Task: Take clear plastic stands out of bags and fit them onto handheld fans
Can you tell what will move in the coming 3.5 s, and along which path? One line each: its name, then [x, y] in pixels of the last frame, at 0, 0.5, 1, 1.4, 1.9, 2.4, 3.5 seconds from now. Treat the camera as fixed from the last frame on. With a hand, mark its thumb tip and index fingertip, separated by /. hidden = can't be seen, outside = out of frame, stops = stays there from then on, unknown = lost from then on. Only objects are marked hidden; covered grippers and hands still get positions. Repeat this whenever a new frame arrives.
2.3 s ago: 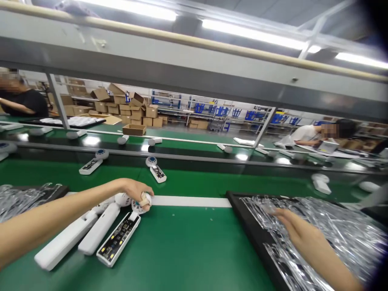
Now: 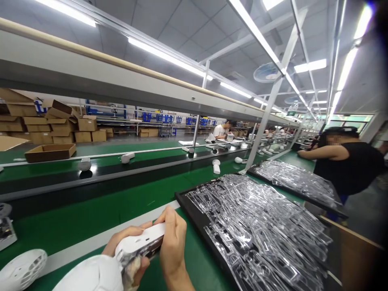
white handheld fan with open handle: [121, 259] [107, 196] [46, 220] stops
white handheld fan with open handle: [21, 272] outside outside outside [131, 280] [121, 265] [96, 248]
clear plastic stand: hidden hidden [202, 195] [158, 285] [159, 258] [136, 268] [115, 248]
right hand: [169, 204]/[157, 225] [205, 209]/[209, 203] [206, 189]/[206, 193] [156, 261]/[147, 253] [140, 279]/[145, 268] [129, 271]/[139, 248] [117, 246]/[128, 217]

